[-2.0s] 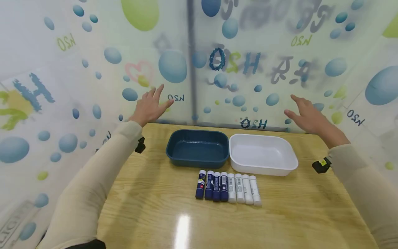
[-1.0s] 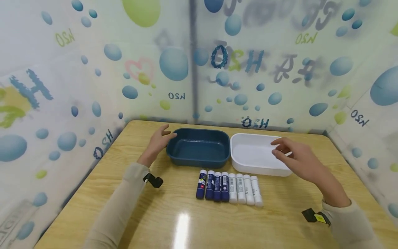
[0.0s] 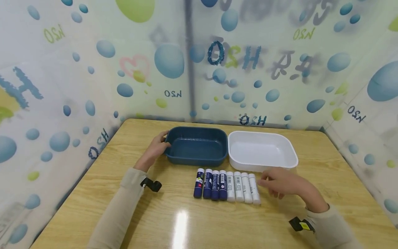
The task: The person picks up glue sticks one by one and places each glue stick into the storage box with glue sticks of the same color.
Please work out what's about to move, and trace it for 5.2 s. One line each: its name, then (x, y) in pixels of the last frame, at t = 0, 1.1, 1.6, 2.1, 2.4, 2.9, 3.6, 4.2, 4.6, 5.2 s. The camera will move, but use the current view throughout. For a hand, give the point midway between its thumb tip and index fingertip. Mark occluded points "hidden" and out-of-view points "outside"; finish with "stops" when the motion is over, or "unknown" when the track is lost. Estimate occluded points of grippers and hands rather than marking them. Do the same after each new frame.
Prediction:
white glue stick: (254, 189) (256, 189) (259, 189) (265, 190) (269, 188) (273, 177) (276, 154) (277, 142) (277, 141) (278, 147)
right hand: (256, 186) (255, 188) (256, 188) (259, 190) (262, 187) (266, 175) (270, 153) (272, 141) (269, 135) (268, 143)

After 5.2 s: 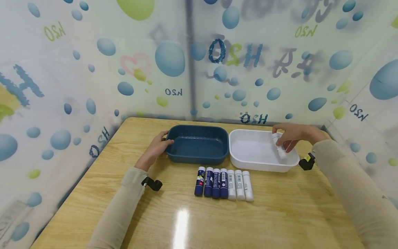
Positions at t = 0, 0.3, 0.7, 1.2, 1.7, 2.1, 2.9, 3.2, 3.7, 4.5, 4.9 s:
white glue stick: (279, 145) (279, 148) (280, 151) (280, 152) (282, 154) stops
right hand: (269, 141) (270, 144) (272, 147) (272, 148) (275, 150) (274, 152) (268, 143) (260, 147) (251, 165) (242, 179) (241, 179)

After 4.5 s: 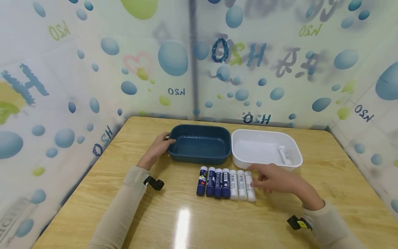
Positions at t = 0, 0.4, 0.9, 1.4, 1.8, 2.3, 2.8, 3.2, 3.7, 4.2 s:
white glue stick: (250, 186) (250, 186) (250, 186) (250, 186) (251, 187) (253, 188) (258, 190) (261, 188) (263, 189) (266, 191)
right hand: (244, 179) (243, 179) (243, 179) (244, 180) (244, 181) (246, 182) (250, 183) (253, 182) (254, 185) (257, 188)

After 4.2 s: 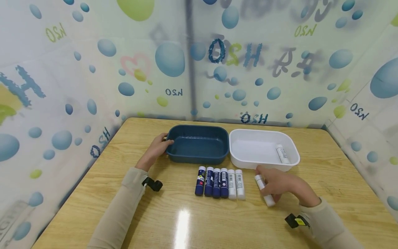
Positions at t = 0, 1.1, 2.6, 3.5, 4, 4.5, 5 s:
white glue stick: (264, 190) (264, 187) (269, 147) (272, 142) (272, 145) (273, 147) (273, 149)
right hand: (255, 187) (254, 184) (261, 145) (265, 138) (266, 141) stops

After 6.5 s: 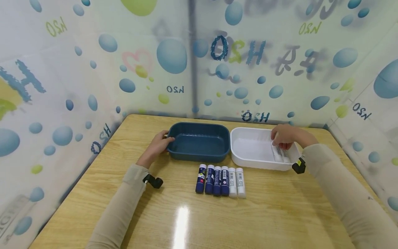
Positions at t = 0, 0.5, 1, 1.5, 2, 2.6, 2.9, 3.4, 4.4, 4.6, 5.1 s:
white glue stick: (241, 183) (241, 183) (241, 183) (241, 183) (241, 183) (241, 183) (240, 183) (240, 183) (249, 187) stops
right hand: (269, 143) (270, 138) (262, 145) (247, 163) (238, 173) (237, 174) (236, 175) (233, 176) (239, 184) stops

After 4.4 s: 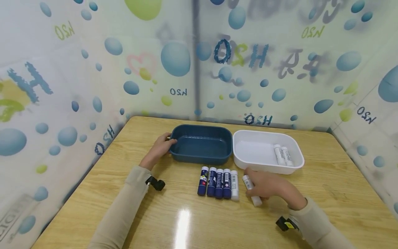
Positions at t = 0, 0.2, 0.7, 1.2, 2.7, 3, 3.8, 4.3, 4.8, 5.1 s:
white glue stick: (252, 190) (253, 190) (254, 191) (256, 190) (263, 174) (265, 169) (272, 148) (270, 139) (271, 140) (271, 145)
right hand: (242, 187) (242, 187) (244, 188) (246, 188) (253, 168) (256, 163) (264, 144) (261, 135) (263, 135) (263, 139)

